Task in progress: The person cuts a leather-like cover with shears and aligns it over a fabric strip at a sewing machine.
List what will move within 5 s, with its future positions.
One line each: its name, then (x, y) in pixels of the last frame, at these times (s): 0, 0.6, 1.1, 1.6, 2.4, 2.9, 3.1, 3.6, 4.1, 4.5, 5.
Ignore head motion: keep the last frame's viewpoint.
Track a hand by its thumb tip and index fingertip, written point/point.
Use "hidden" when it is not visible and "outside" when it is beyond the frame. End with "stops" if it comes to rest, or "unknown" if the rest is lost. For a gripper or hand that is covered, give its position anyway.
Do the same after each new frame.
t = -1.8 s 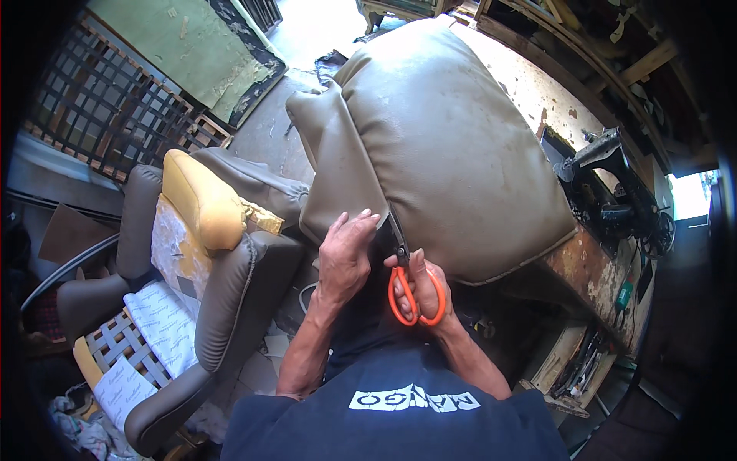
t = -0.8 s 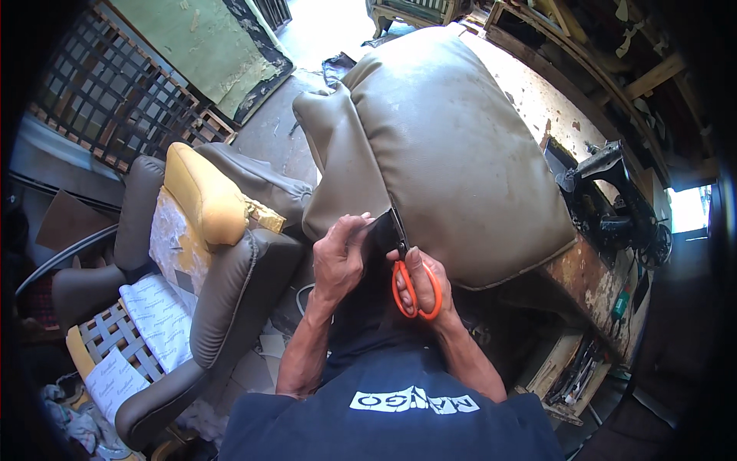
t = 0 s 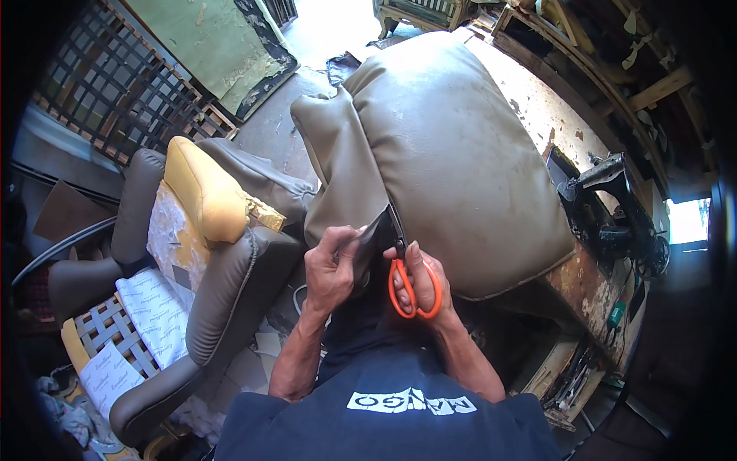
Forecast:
orange-handled shears: (404, 258) (435, 311) (552, 308) (557, 325) (448, 316) (446, 315) (444, 316) (443, 316) (432, 302) stops
grey-brown leather-like cushion cover: (438, 168) (453, 168) (475, 191) (463, 198) (459, 197) (458, 198) (455, 197) (454, 195) (452, 194) (445, 196) (444, 196)
left hand: (354, 237)/(354, 232) (332, 235)/(333, 228) (398, 243)/(392, 223) (413, 277)/(416, 268) (412, 277)/(415, 270) (402, 275)/(406, 270) (391, 267)/(392, 261) (400, 268)/(399, 262) (399, 275)/(397, 268) (384, 273)/(382, 266) (380, 269)/(376, 263)
right hand: (415, 242)/(388, 259) (419, 304)/(427, 284) (533, 289)/(543, 284) (530, 323)/(533, 311) (455, 329)/(430, 318) (454, 325)/(425, 316) (456, 328)/(424, 317) (451, 325)/(423, 318) (451, 308)/(412, 299) (442, 310)/(408, 300) (435, 310)/(408, 301)

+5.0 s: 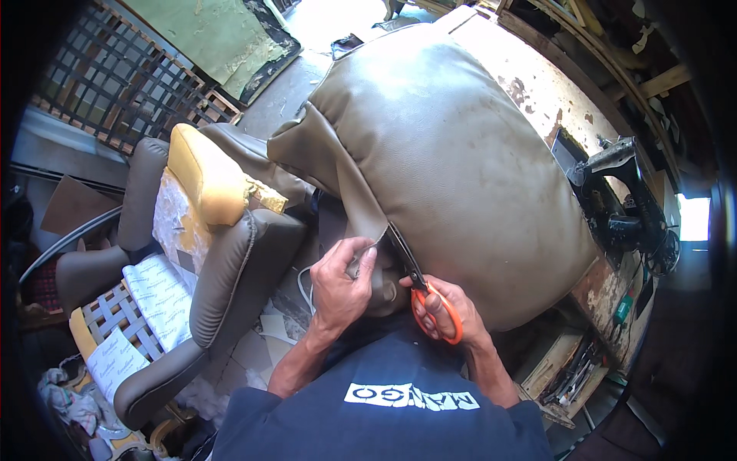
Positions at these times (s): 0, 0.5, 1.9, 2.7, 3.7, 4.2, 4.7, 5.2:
orange-handled shears: (420, 288) (413, 279) (410, 288) (401, 276) (395, 267) (408, 287) (500, 147) (447, 250)
grey-brown leather-like cushion cover: (440, 175) (437, 179) (427, 182) (423, 180) (418, 178) (420, 175) (444, 169) (446, 166)
left hand: (372, 251)/(369, 244) (365, 256)/(362, 247) (365, 238)/(364, 230) (355, 243)/(361, 235) (352, 246)/(354, 238) (339, 225)/(335, 220) (401, 198)/(394, 188) (384, 211)/(395, 188)
right hand: (427, 296)/(403, 285) (424, 282)/(395, 276) (398, 296)/(398, 294) (395, 275)/(386, 281) (390, 266)/(381, 274) (402, 300)/(412, 271) (486, 165)/(506, 136) (439, 262)/(444, 250)

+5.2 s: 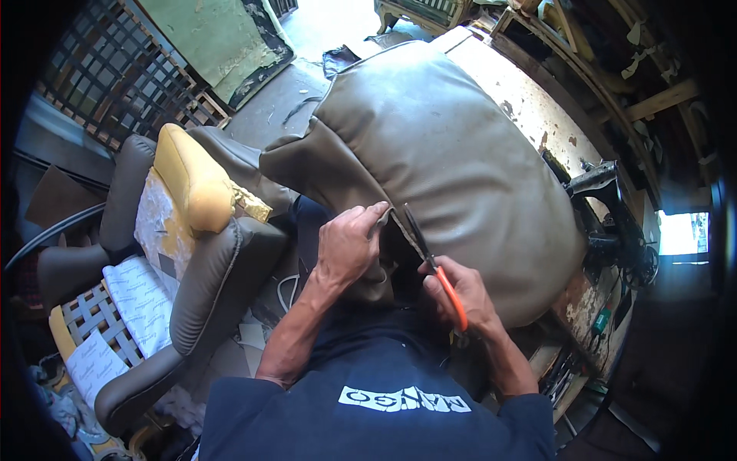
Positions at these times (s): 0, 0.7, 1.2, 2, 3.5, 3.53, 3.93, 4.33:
orange-handled shears: (433, 265) (420, 254) (423, 253) (447, 183) (397, 244) (398, 242) (419, 234) (384, 237)
grey-brown leather-like cushion cover: (435, 184) (434, 181) (442, 179) (416, 182) (428, 182) (427, 183) (430, 181) (424, 184)
left hand: (373, 226)/(384, 204) (373, 226)/(383, 205) (360, 224)/(376, 207) (335, 169)/(337, 159) (340, 198)/(332, 195) (347, 203)/(335, 196) (321, 202)/(335, 184) (328, 207)/(335, 189)
right hand: (425, 277)/(429, 265) (418, 255)/(408, 267) (417, 255)/(409, 265) (433, 193)/(455, 167) (395, 242)/(384, 254) (396, 243)/(385, 254) (410, 247)/(404, 238) (382, 243)/(374, 254)

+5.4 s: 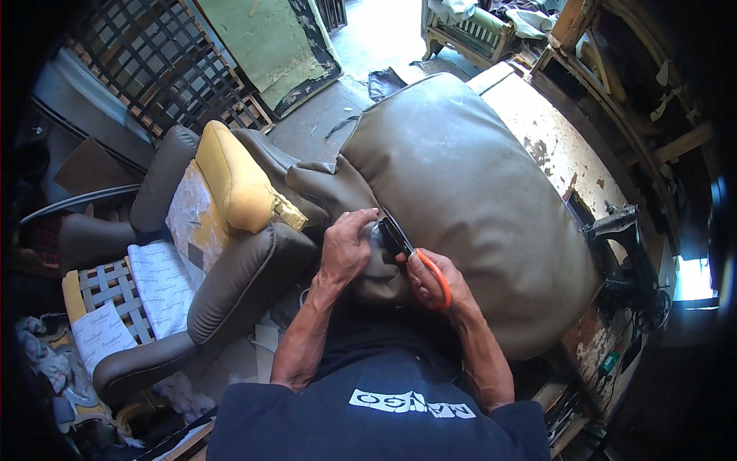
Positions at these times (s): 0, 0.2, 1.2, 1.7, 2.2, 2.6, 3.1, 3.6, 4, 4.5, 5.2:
orange-handled shears: (413, 254) (412, 256) (409, 260) (404, 253) (397, 249) (393, 241) (386, 236) (385, 238) (422, 192) (421, 209) (373, 246)
grey-brown leather-like cushion cover: (458, 214) (458, 215) (455, 217) (454, 219) (453, 219) (450, 219) (445, 221) (444, 220) (453, 218) (440, 221) (436, 225)
left hand: (362, 231)/(375, 212) (362, 233)/(375, 213) (350, 238)/(365, 221) (353, 242)/(366, 223) (348, 242)/(362, 225) (344, 242)/(357, 226) (343, 248)/(351, 230) (311, 233)/(308, 222) (374, 217)/(356, 184) (333, 206)/(333, 202) (330, 213)/(331, 211)
right hand: (411, 252)/(399, 263) (410, 256)/(399, 265) (402, 267)/(396, 274) (396, 254)/(393, 265) (394, 248)/(387, 261) (388, 241)/(382, 256) (382, 233)/(375, 252) (379, 241)/(377, 255) (404, 203)/(416, 187) (417, 215)/(408, 216) (366, 251)/(367, 269)

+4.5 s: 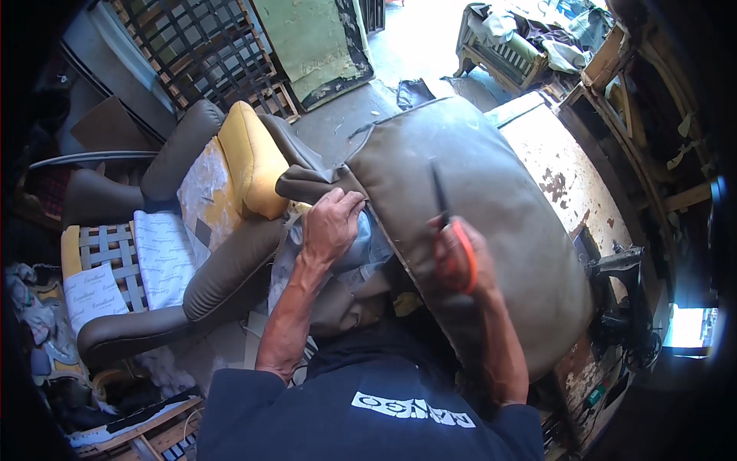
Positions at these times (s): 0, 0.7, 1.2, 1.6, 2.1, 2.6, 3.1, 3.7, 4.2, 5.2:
orange-handled shears: (447, 221) (394, 250) (392, 245) (397, 253) (392, 247) (386, 244) (385, 247) (380, 243) (406, 235) (546, 238)
grey-brown leather-like cushion cover: (461, 236) (457, 239) (455, 239) (454, 241) (452, 241) (448, 242) (442, 243) (440, 243) (443, 241) (455, 246)
left hand: (360, 205)/(360, 201) (357, 211)/(358, 209) (355, 218)/(356, 213) (355, 219)/(354, 214) (351, 222)/(351, 215) (346, 224)/(345, 217) (333, 221)/(334, 215) (322, 221)/(328, 217) (321, 213)/(315, 213) (345, 191)/(342, 187)
right hand: (442, 227)/(433, 227) (387, 253)/(383, 272) (387, 248)/(382, 260) (398, 238)/(381, 254) (387, 250)/(381, 260) (379, 249)/(376, 258) (377, 255)/(373, 265) (372, 244)/(366, 256) (389, 250)/(390, 238) (533, 239)/(556, 229)

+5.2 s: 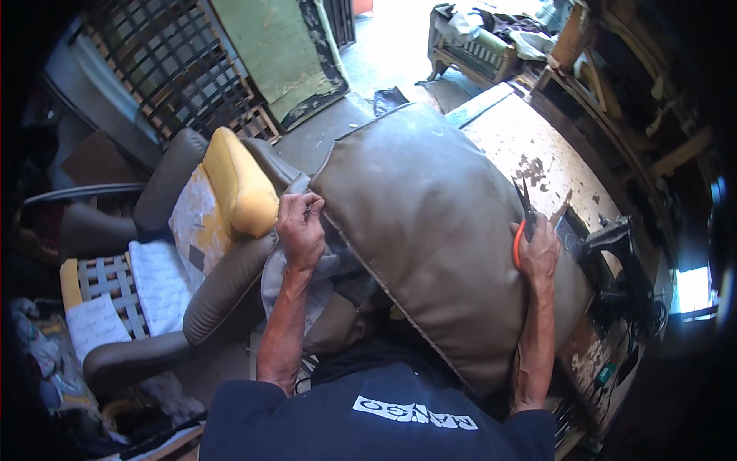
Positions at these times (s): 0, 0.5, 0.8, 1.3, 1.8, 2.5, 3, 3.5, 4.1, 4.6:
orange-handled shears: (529, 222) (570, 292) (593, 357) (431, 290) (431, 280) (430, 276) (447, 273) (439, 276) (416, 272) (415, 271)
grey-brown leather-like cushion cover: (435, 242) (458, 260) (502, 295) (494, 293) (492, 293) (490, 293) (487, 292) (487, 289) (483, 287) (481, 284)
left hand: (321, 201)/(318, 197) (348, 200)/(346, 195) (436, 230)/(436, 224) (417, 232)/(419, 225) (420, 239)/(421, 232) (408, 233)/(408, 228) (406, 236)/(408, 219) (398, 216)/(400, 209) (397, 219)/(400, 214) (394, 220)/(395, 213)
right hand: (516, 226)/(538, 213) (561, 289)/(582, 275) (590, 350)/(610, 350) (425, 294)/(413, 294) (430, 279)/(413, 281) (426, 279)/(412, 277) (447, 278)/(431, 273) (431, 283)/(425, 276) (422, 270)/(400, 275) (415, 270)/(398, 275)

